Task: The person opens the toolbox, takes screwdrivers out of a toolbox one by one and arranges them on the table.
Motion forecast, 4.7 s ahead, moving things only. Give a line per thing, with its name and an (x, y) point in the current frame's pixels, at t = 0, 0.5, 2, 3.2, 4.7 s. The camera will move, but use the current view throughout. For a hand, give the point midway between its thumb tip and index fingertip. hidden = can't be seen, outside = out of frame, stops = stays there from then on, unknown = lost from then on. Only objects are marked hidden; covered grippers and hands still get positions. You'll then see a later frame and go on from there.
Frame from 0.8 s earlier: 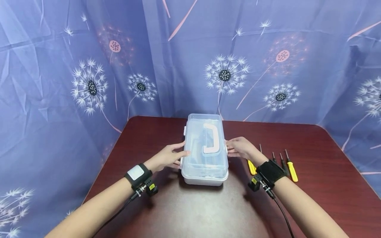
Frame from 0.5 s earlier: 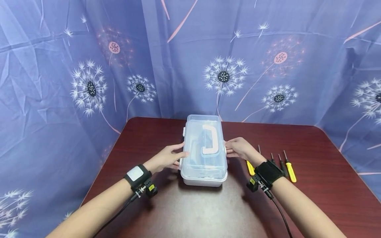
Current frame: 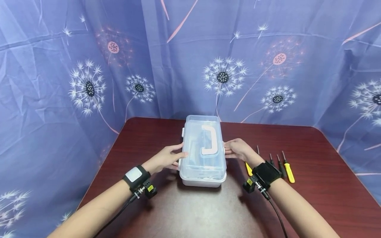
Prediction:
translucent plastic toolbox with white handle: (203, 151) (203, 152) (195, 151) (166, 144) (141, 140)
left hand: (188, 149) (187, 149) (185, 152) (152, 144) (123, 137)
right hand: (225, 146) (226, 144) (211, 150) (180, 142) (152, 139)

